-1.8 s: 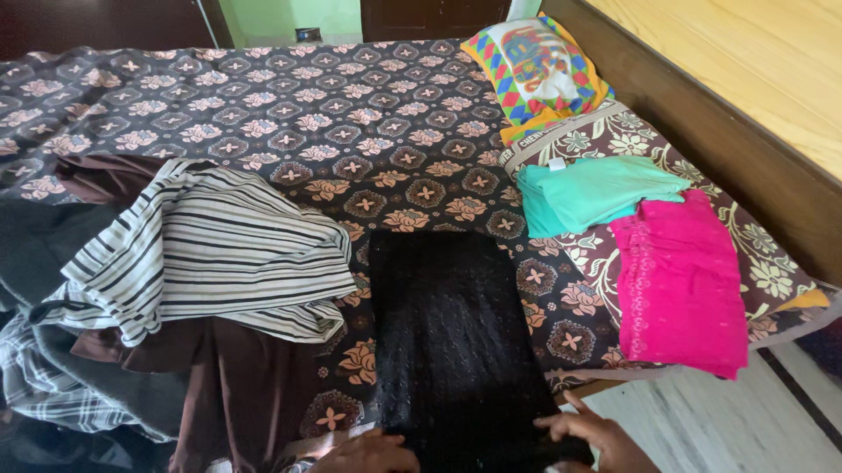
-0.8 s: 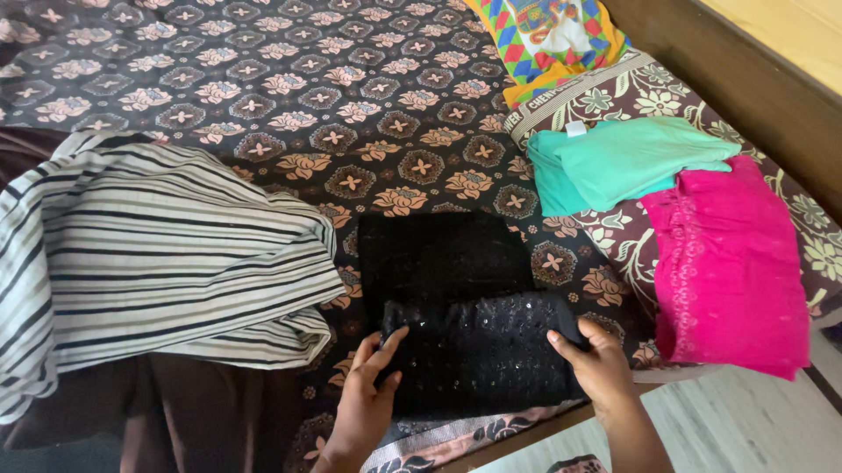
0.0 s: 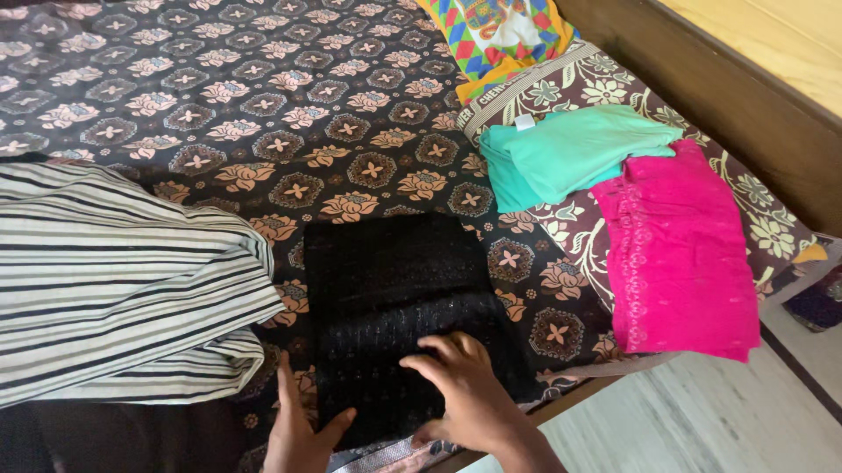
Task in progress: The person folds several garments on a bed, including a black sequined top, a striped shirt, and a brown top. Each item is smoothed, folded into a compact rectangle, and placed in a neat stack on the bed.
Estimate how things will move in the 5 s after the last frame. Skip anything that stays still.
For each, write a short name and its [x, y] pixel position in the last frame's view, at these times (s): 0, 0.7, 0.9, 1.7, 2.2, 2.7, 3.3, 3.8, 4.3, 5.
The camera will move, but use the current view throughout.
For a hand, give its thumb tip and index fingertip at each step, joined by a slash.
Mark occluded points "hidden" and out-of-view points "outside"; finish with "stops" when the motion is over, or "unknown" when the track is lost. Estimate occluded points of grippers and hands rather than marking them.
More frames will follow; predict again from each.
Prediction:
black sequined top: [408, 326] [409, 322] [406, 322] [412, 388] [400, 366] [400, 359] [375, 357] [375, 361] [382, 361] [381, 358]
left hand: [354, 408]/[281, 346] [369, 437]/[371, 392] [364, 431]/[363, 407] [320, 447]/[333, 424] [264, 328]/[290, 323] [327, 383]/[265, 334] [315, 363]/[273, 346] [311, 367]/[281, 383] [331, 378]/[313, 354] [344, 353]/[327, 306]
right hand: [426, 427]/[402, 361] [467, 397]/[428, 350] [482, 405]/[433, 352] [491, 385]/[466, 369] [536, 282]/[480, 287] [477, 331]/[492, 281] [467, 305]/[481, 276] [389, 359]/[392, 317] [395, 355]/[397, 315] [423, 380]/[412, 319]

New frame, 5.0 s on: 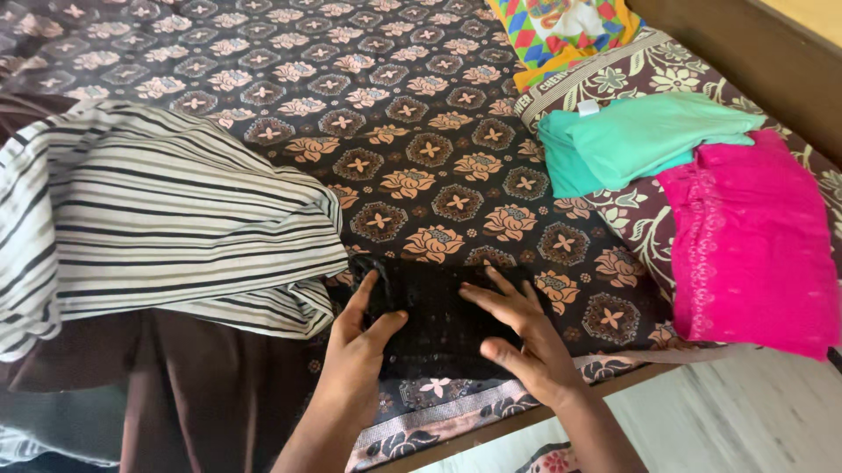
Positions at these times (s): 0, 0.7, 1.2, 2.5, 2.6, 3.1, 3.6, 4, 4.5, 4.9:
black sequined top: [441, 319] [578, 416] [772, 392] outside outside outside outside stops
left hand: [402, 317]/[384, 275] [451, 278]/[389, 217] [563, 357]/[520, 309] [742, 327]/[707, 254] [738, 329]/[707, 255] [632, 309]/[628, 276] [526, 290]/[522, 292] [388, 354]/[374, 342] [190, 353]/[173, 313] outside
right hand: [477, 347]/[466, 291] [506, 317]/[510, 278] [653, 282]/[623, 262] [767, 204]/[798, 160] [731, 227]/[755, 177] [740, 204]/[761, 170] [671, 225]/[675, 204] [514, 341]/[515, 326] [462, 375]/[461, 362] [426, 380]/[422, 369]

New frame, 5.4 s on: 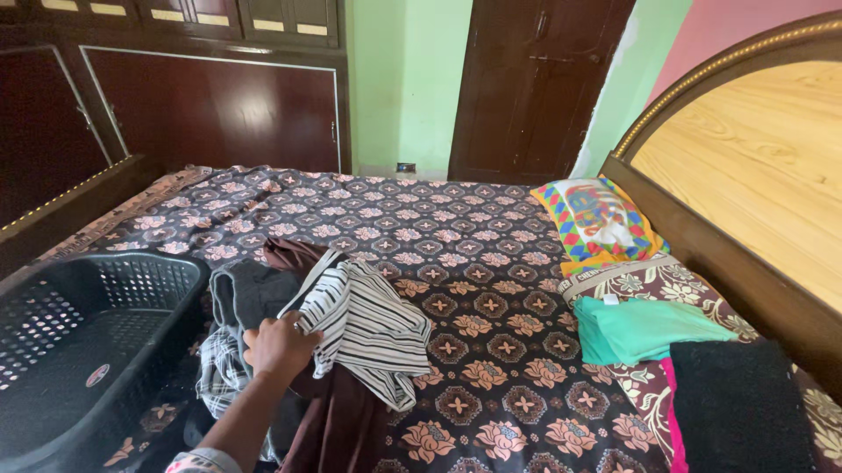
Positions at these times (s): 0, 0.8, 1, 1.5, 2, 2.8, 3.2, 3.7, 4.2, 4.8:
black and white striped shirt: [366, 319] [432, 359] [465, 361] [500, 345] [514, 353] [545, 281] [665, 210] [708, 167] [595, 154] [580, 180]
left hand: [323, 336]/[301, 316] [506, 297]/[487, 326] [528, 308]/[511, 285] [521, 261]/[517, 271] [601, 283]/[581, 274] [489, 158]/[470, 153] outside outside outside outside
right hand: outside/[488, 453] [533, 324]/[537, 292] [555, 302]/[559, 290] [586, 273]/[581, 237] [645, 234]/[615, 226] [777, 224]/[777, 197] outside outside outside outside

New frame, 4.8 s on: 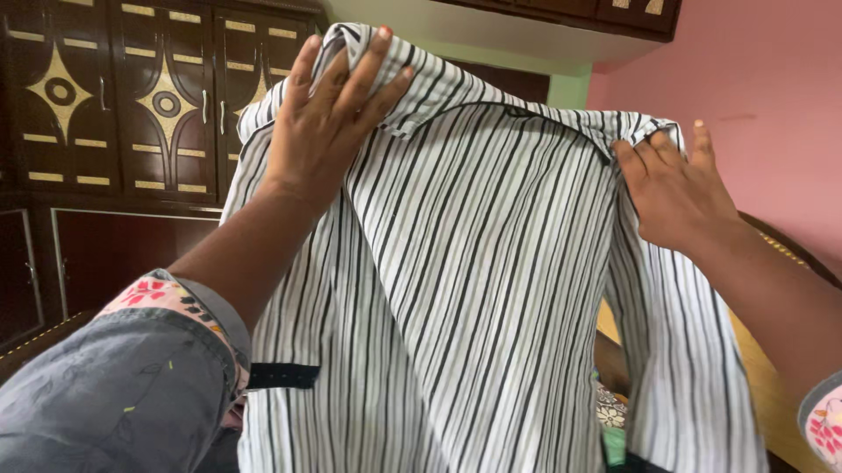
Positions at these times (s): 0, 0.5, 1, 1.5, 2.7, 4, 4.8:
black and white striped shirt: [474, 296] [502, 313] [445, 356] [441, 370] [447, 391] [419, 428] [405, 443]
left hand: [340, 122]/[407, 68] [376, 170]/[370, 161] [350, 241]/[358, 239] [349, 237]/[345, 244] [358, 260]/[351, 269] [412, 312]/[404, 329] [441, 338]/[415, 343]
right hand: [660, 202]/[629, 142] [625, 215]/[614, 147] [570, 255]/[578, 240] [562, 265]/[556, 277] [561, 265]/[557, 270] [468, 312]/[468, 319] [435, 312]/[435, 317]

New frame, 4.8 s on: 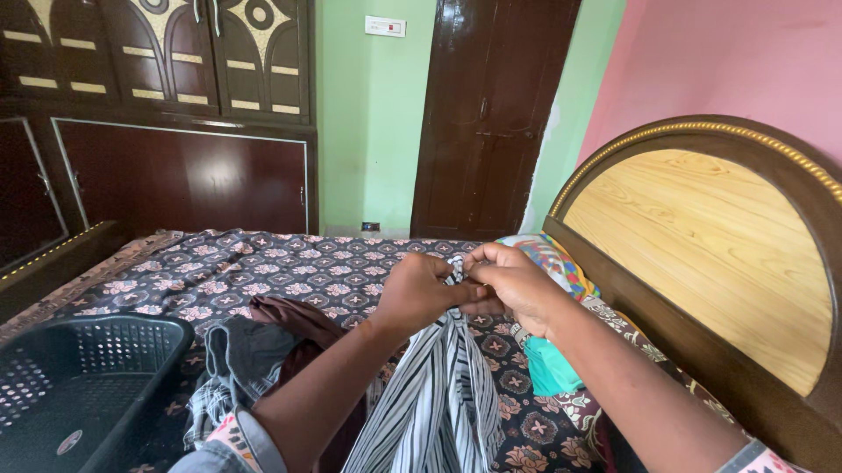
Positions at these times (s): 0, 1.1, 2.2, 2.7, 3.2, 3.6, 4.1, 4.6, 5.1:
black and white striped shirt: [434, 394] [481, 365] [488, 321] [496, 326] [495, 322] [506, 310] [520, 321] [531, 282] [521, 287]
left hand: [473, 291]/[445, 296] [461, 295]/[450, 235] [439, 249]/[425, 248] [452, 299]/[438, 284] [457, 330]/[449, 343] [426, 406]/[373, 401] [358, 409]/[333, 391] [262, 267]/[252, 266] [231, 272]/[240, 272]
right hand: [467, 265]/[466, 270] [500, 213]/[506, 203] [532, 138]/[545, 132] [527, 145]/[538, 136] [525, 142]/[537, 135] [569, 109]/[586, 99] [623, 117]/[643, 115] [639, 152]/[651, 151] [633, 165]/[629, 175]

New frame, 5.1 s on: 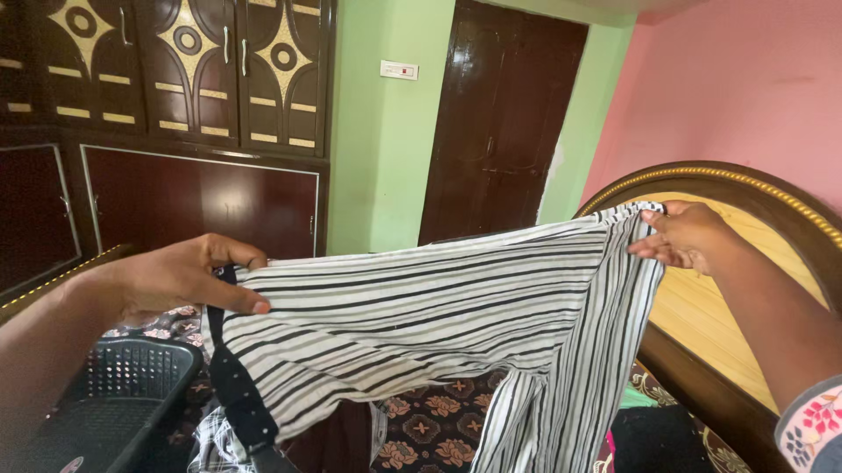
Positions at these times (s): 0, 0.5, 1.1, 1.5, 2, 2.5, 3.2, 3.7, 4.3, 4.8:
black and white striped shirt: [539, 328] [552, 227] [552, 188] [547, 165] [573, 215] [575, 254] [599, 286] [608, 297] [602, 296] [575, 339]
left hand: [268, 305]/[273, 305] [283, 165]/[263, 151] [207, 94]/[190, 88] [143, 52]/[132, 30] [209, 138]/[176, 138] [193, 170]/[192, 172] [401, 298]/[383, 288] [481, 406]/[461, 387] [508, 428]/[479, 387] [454, 408]/[461, 407]
right hand: [644, 213]/[640, 222] [693, 71]/[678, 78] [632, 35]/[633, 37] outside [651, 36]/[669, 47] [646, 83]/[633, 92] [759, 53]/[708, 75] [755, 40]/[722, 62] [723, 33]/[696, 49] [638, 175]/[635, 179]

